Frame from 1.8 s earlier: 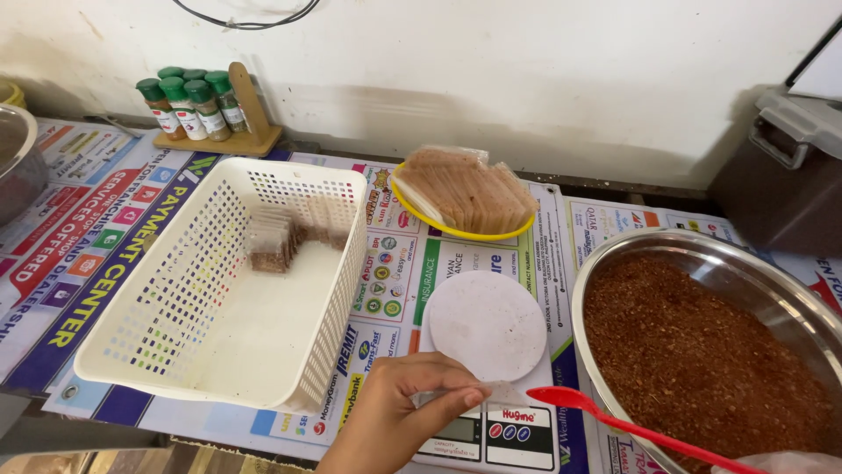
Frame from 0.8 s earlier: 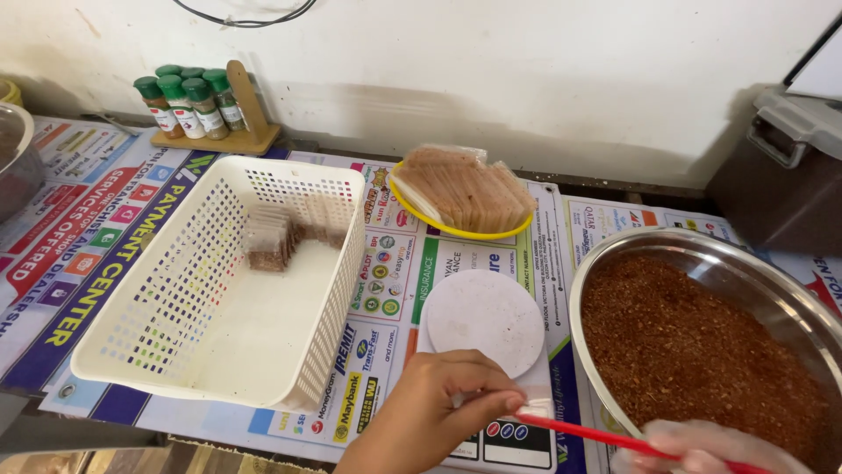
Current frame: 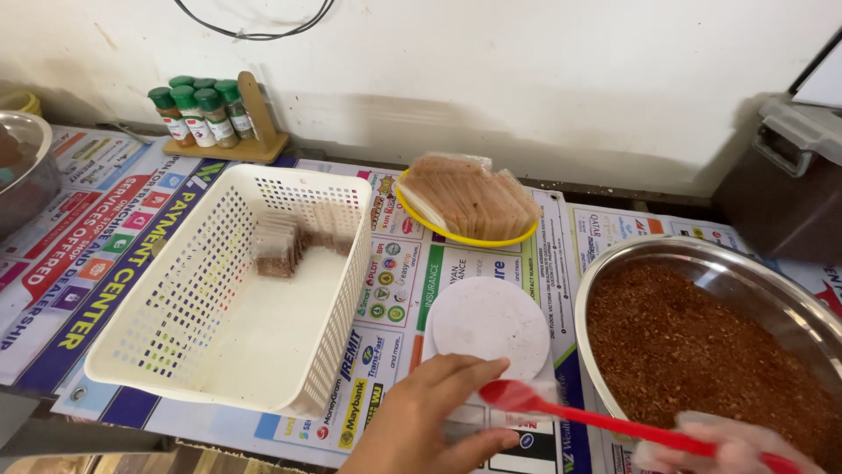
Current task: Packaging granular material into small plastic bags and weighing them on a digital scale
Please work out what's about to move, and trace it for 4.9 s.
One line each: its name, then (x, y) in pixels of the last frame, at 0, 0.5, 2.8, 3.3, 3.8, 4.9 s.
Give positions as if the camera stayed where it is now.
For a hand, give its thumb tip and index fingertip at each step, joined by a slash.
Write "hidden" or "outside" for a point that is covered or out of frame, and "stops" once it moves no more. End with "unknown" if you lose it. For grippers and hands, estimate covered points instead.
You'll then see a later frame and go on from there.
red long-handled plastic spoon: (625, 427) (746, 359) hidden hidden (755, 401) (734, 374)
small clear plastic bag: (507, 399) (493, 380) (531, 380) (578, 373) (618, 377) (502, 320)
left hand: (513, 433)/(507, 359) (499, 419)/(498, 363) (528, 421)/(518, 360) (563, 402)/(551, 347) (602, 406)/(582, 344) (492, 324)/(525, 312)
right hand: (711, 438)/(684, 430) (822, 404)/(805, 382) unknown

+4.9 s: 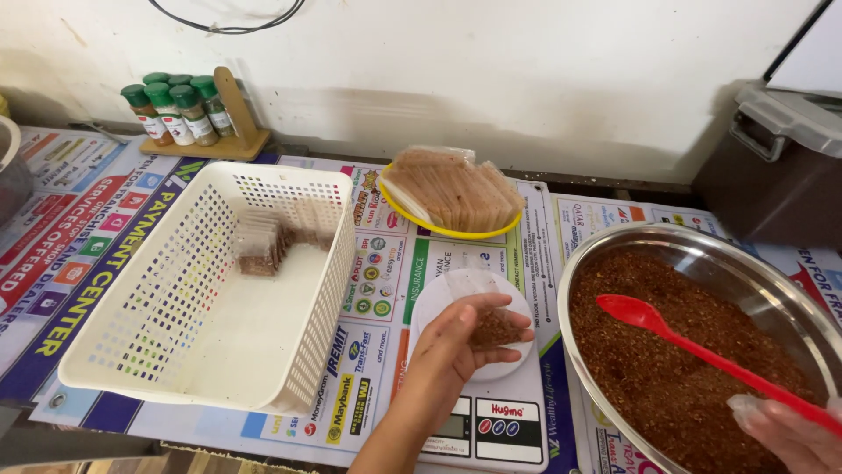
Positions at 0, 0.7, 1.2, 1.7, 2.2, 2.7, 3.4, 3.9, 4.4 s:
red long-handled plastic spoon: (717, 359) (704, 373) (693, 365) (694, 366) (695, 366) (692, 370) (657, 413) (661, 396) (729, 350)
small clear plastic bag: (487, 313) (483, 306) (453, 323) (477, 315) (470, 315) (473, 322) (487, 400) (484, 406) (478, 376)
left hand: (476, 318)/(509, 305) (492, 324)/(491, 295) (467, 315)/(446, 324) (469, 319)/(475, 307) (470, 347)/(470, 305) (470, 358)/(470, 320) (487, 417)/(496, 396) (479, 419)/(495, 393) (479, 398)/(478, 371)
right hand: (822, 453)/(765, 409) (780, 394)/(734, 403) (799, 412)/(778, 390) (792, 414)/(779, 393) (787, 410)/(767, 399) (799, 420)/(779, 395) (773, 468)/(723, 409) (759, 395)/(750, 391) (771, 462)/(800, 397)

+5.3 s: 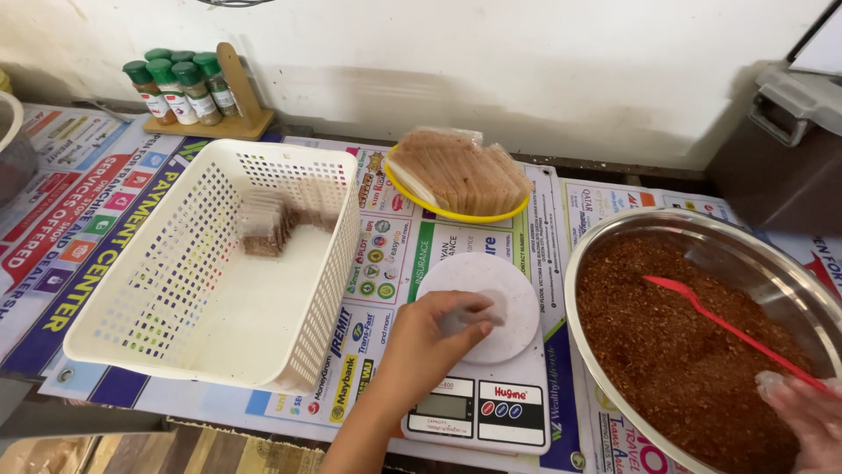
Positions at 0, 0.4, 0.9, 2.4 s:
left hand: (488, 327)/(492, 311) (481, 316)/(483, 305) (487, 323)/(480, 315) (485, 306)/(490, 295)
right hand: (819, 427)/(820, 380) (827, 428)/(819, 380) (799, 466)/(822, 384) (788, 434)/(785, 392)

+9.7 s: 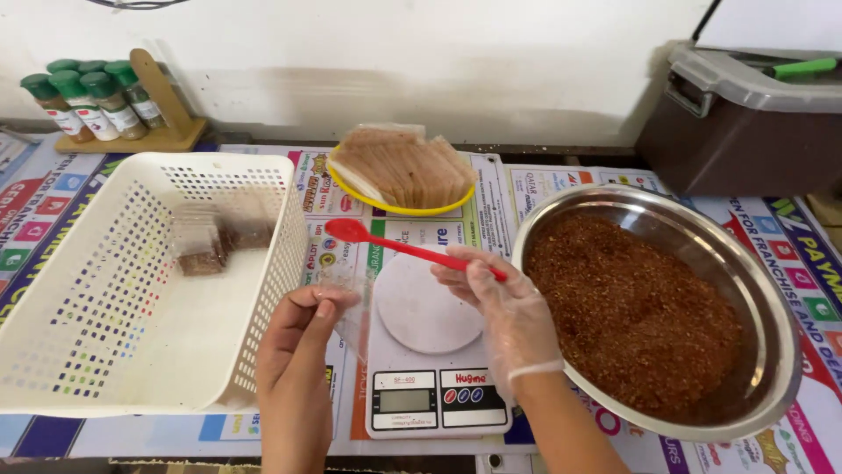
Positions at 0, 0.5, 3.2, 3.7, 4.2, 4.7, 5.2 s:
red long-handled plastic spoon: (414, 252) (415, 187) (397, 199) (415, 169) (430, 177) (444, 204) (438, 209)
small clear plastic bag: (346, 305) (312, 320) hidden (357, 232) (374, 242) (376, 293) (392, 287)
left hand: (326, 306)/(338, 301) (292, 324)/(285, 319) unknown
right hand: (472, 266)/(452, 252) (477, 202)/(459, 191) (468, 197)/(442, 189) (497, 179)/(471, 170) (507, 186)/(478, 176) (522, 212)/(485, 205) (516, 216)/(482, 207)

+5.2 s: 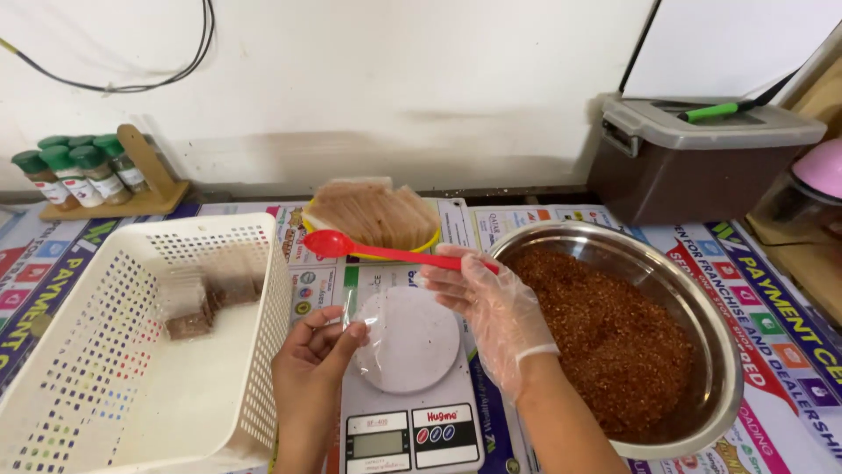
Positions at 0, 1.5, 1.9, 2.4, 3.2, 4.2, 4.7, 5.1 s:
red long-handled plastic spoon: (399, 254) (531, 285) (538, 295) (474, 317) (477, 311) (542, 276) (639, 278) (628, 276)
small clear plastic bag: (364, 329) (388, 322) (400, 330) (399, 334) (406, 322) (403, 303) (449, 315) (456, 321)
left hand: (360, 328)/(341, 310) (374, 318)/(370, 300) (387, 329)/(386, 306) (422, 355)/(396, 287) (422, 356)/(393, 297) (397, 337)/(383, 296) (445, 338)/(437, 300) (449, 344)/(451, 314)
right hand: (465, 256)/(439, 250) (606, 278)/(583, 275) (605, 286)/(580, 280) (527, 304)/(503, 303) (521, 295)/(503, 295) (608, 270)/(595, 276) (705, 268)/(687, 273) (685, 267)/(673, 271)

